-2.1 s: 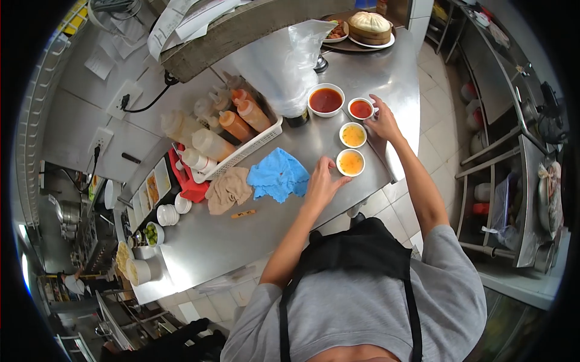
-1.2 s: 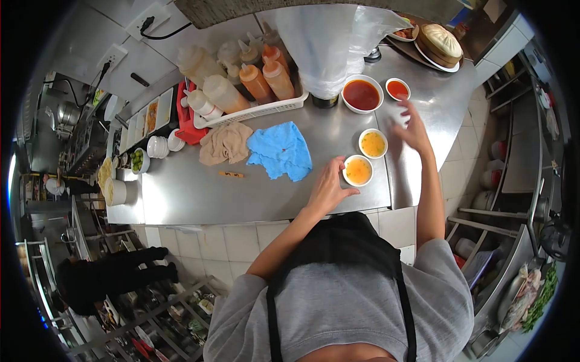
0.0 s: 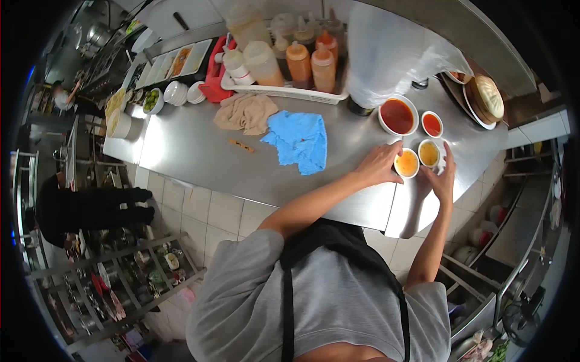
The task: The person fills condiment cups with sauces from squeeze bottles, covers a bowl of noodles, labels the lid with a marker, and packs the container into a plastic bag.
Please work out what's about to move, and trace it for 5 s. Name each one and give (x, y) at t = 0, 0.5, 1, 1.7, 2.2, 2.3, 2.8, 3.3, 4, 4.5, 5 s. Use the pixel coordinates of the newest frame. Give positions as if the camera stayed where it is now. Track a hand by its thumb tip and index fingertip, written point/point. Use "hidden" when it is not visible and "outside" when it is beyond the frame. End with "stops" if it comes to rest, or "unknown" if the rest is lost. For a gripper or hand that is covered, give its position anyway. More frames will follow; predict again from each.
blue cloth: (298, 139) (298, 139) (298, 139) (311, 235) (226, 248) (240, 228) (236, 177) (424, 199) (219, 180) (207, 166) (275, 135)
beige cloth: (246, 113) (246, 113) (246, 113) (247, 114) (222, 242) (200, 242) (208, 179) (326, 196) (213, 193) (192, 182) (234, 143)
small flat orange-brown cutter: (241, 146) (241, 146) (230, 142) (192, 106) stops
left hand: (399, 180)/(402, 147) (226, 145)/(223, 137) (201, 158)/(197, 153) (228, 121)/(229, 113) (210, 241)/(211, 236) (191, 237)/(190, 232) (207, 199)/(206, 190) (316, 219)/(318, 214) (198, 203)/(192, 193) (176, 204)/(178, 194) (110, 146)/(115, 144)
right hand: (426, 168)/(445, 144) (279, 153)/(274, 144) (221, 145)/(219, 132) (309, 235)/(298, 230) (226, 245)/(215, 241) (240, 226)/(226, 221) (247, 189)/(238, 183) (419, 218)/(426, 205) (217, 191)/(217, 189) (192, 181)/(188, 169) (235, 140)/(242, 122)

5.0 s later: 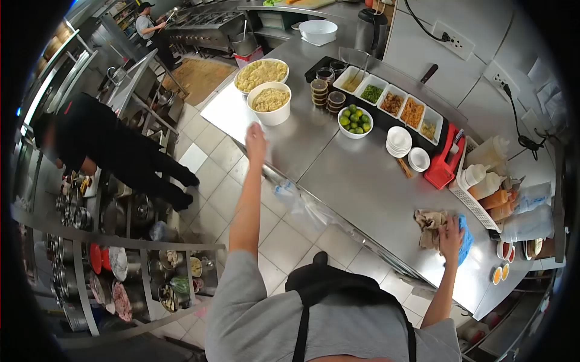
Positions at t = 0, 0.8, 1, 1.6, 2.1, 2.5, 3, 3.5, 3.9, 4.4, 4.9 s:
beige cloth: (430, 228) (428, 224) (439, 234) (427, 223) (404, 216) (411, 226) (448, 243) (449, 237) (457, 242) (455, 230) (493, 240)
white takeaway tub of noodles: (270, 102) (380, 206) (401, 219) (390, 210) (390, 187) (405, 193) stops
left hand: (257, 124)/(259, 124) (360, 185)/(361, 187) (390, 200)/(387, 199) (395, 182)/(397, 180) (372, 188)/(366, 176) (377, 199)/(364, 181) (278, 100)/(265, 100) (316, 124)/(313, 136) (380, 291)/(386, 273) (280, 139)/(279, 140) (265, 134)/(266, 137)
right hand: (439, 229)/(448, 216) (436, 213)/(438, 209) (426, 204)/(426, 203) (428, 216)/(429, 209) (395, 227)/(400, 223) (423, 223)/(425, 220) (471, 228)/(471, 222) (458, 231)/(466, 222) (484, 284)/(488, 253) (440, 241)/(445, 230) (510, 252)/(511, 247)

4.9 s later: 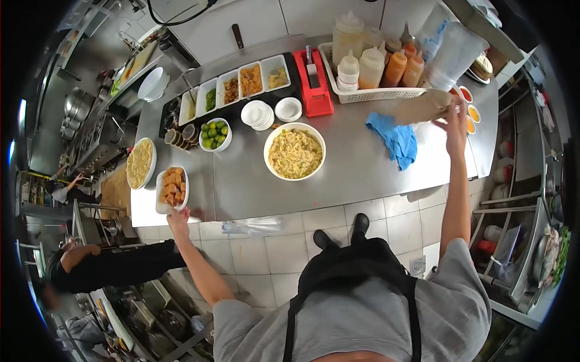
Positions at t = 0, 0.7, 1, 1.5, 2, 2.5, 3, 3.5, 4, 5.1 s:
beige cloth: (422, 108) (419, 142) (422, 152) (462, 133) (460, 156) (467, 146) (470, 158) (485, 139) stops
square white dish of fried pieces: (172, 189) (394, 197) (441, 179) (448, 159) (439, 131) (434, 132) (431, 123) (481, 117) (487, 110) hidden
left hand: (172, 206)/(175, 206) (356, 220)/(352, 204) (410, 190)/(405, 176) (421, 167)/(417, 158) (427, 150)/(421, 147) (414, 139)/(412, 139) (415, 140)/(414, 136) (478, 126)/(468, 122) (447, 158)/(442, 148) unknown
right hand: (451, 101)/(450, 94) (412, 131)/(403, 130) (414, 160)/(410, 152) (453, 136)/(453, 131) (451, 155)/(445, 154) (448, 152)/(450, 150) (457, 157)/(457, 153) (497, 138)/(491, 134) (499, 123)/(494, 123) unknown

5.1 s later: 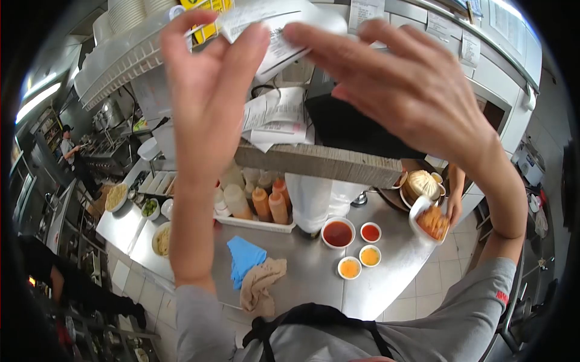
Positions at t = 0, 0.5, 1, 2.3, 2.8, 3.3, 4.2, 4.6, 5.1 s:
beige cloth: (261, 284) (261, 284) (241, 290) (237, 278) stops
white takeaway tub of noodles: (162, 241) (162, 241) (162, 241) (162, 241) (162, 241) (162, 241) (158, 242) (151, 235) (148, 235)
printed paper order ticket: (276, 36) (288, 75) hidden hidden hidden hidden hidden hidden hidden
left hand: (232, 46)/(224, 22) (281, 71)/(278, 66) (158, 152)/(153, 137) unknown
right hand: (362, 87)/(318, 44) (493, 118)/(489, 102) (254, 289)/(247, 282) unknown

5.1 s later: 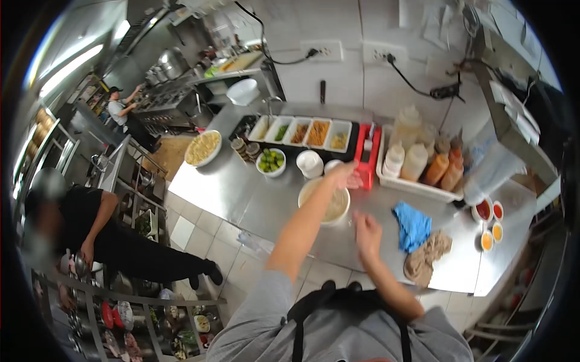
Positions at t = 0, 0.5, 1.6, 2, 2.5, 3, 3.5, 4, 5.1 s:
white takeaway tub of noodles: (326, 203) (326, 203) (324, 202) (325, 201) (340, 214) stops
clear round plastic lid: (326, 201) (326, 201) (323, 201) (325, 201) (340, 213) stops
marker with black cap: hidden hidden hidden hidden (372, 130) (370, 129) (352, 176) (352, 204) (355, 200)
left hand: (356, 158)/(357, 172) (360, 172)/(363, 174) (303, 186)/(299, 183) (301, 179)/(304, 184) (315, 206)/(318, 218) (320, 180)/(314, 164) (338, 202)/(336, 198) (326, 209)/(317, 206) (329, 212)/(332, 204)
right hand: (358, 213)/(353, 219) (352, 252)/(351, 260) (345, 220)/(351, 225) (358, 198)/(364, 198) (370, 127)/(379, 126) (367, 125)/(374, 122) (336, 177)/(339, 184) (336, 203)/(344, 209) (337, 193)/(343, 202)

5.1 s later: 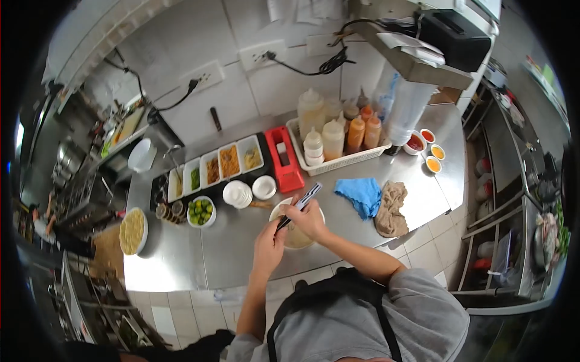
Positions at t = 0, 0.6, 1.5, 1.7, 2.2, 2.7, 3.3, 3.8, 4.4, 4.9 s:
blue cloth: (361, 195) (361, 195) (361, 195) (361, 195) (358, 196) (299, 311) (356, 213) stops
beige cloth: (391, 209) (391, 209) (391, 209) (384, 223) (389, 205) (322, 296) (386, 197) stops
marker with black cap: (301, 204) (272, 126) hidden hidden hidden hidden hidden hidden hidden hidden
left hand: (284, 229)/(282, 220) (281, 234)/(262, 227) (248, 302)/(258, 298) (271, 294)/(275, 289) (304, 285)/(307, 280) (251, 337)/(252, 327) (288, 271)/(288, 267) (301, 257)/(301, 255) (308, 297)/(308, 292) (294, 295)/(297, 292)
right hand: (281, 208)/(291, 213) (266, 137)/(274, 133) (357, 188)/(357, 179) (378, 203)/(376, 190) (366, 222)/(365, 208) (300, 303)/(300, 295) (336, 258)/(331, 257) (314, 286)/(308, 284) (305, 271)/(304, 266) (307, 296)/(310, 293)

